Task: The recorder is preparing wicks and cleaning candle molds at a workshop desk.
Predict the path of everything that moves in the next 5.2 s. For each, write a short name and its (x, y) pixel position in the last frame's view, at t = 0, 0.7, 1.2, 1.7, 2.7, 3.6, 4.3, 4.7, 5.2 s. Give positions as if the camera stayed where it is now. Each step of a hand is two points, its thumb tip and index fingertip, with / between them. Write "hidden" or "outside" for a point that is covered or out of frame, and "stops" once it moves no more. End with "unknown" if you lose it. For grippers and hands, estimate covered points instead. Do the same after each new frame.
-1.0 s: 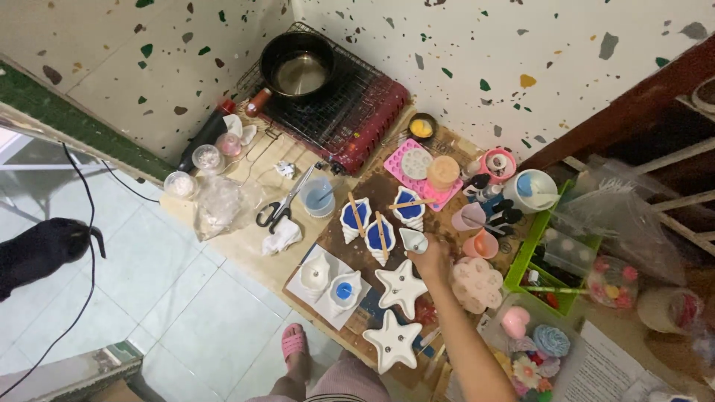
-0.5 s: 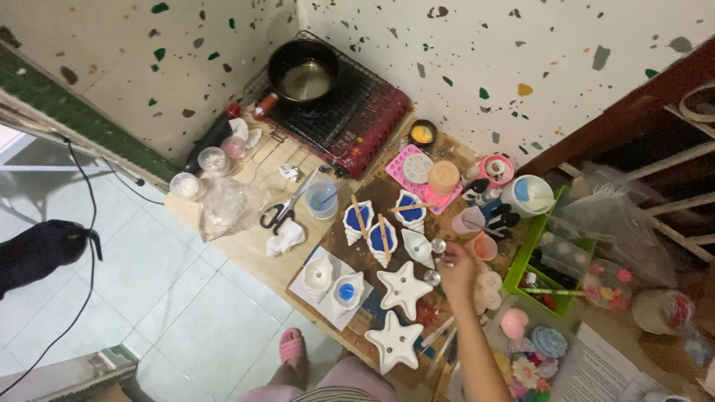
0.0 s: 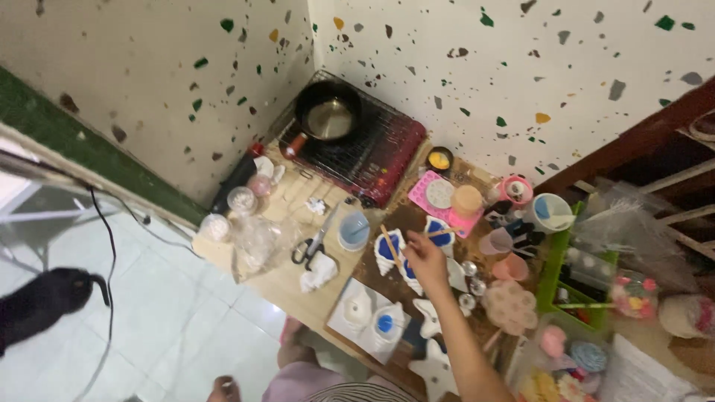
thin stirring stick: (360, 229) (338, 227) stops
left hand: (242, 385)/(237, 379) (231, 267)/(234, 262) (247, 246)/(254, 239) (316, 263)/(328, 237) (313, 265)/(320, 240) (309, 262)/(314, 237) stops
right hand: (406, 249)/(406, 238) (336, 231)/(339, 226) (337, 233)/(339, 231) (340, 232)/(346, 234) (331, 234)/(337, 234) (334, 231)/(338, 231) (335, 230)/(339, 230) (338, 226)/(345, 223) (338, 233)/(343, 235)

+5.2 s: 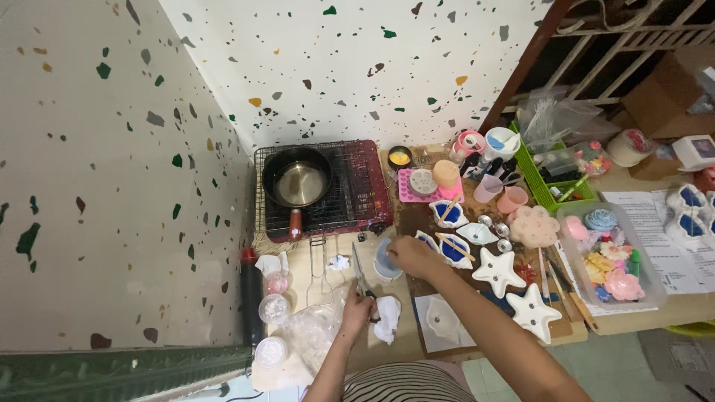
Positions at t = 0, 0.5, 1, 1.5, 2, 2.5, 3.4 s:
thin stirring stick: (388, 252) (387, 253) (386, 250) (389, 251) (391, 251) (392, 251) (399, 241)
right hand: (392, 256)/(394, 255) (391, 258)/(393, 257) (389, 255)/(389, 252) (390, 252)/(388, 246) (392, 252)/(393, 250) (396, 254)/(395, 251) (412, 241)/(410, 233)

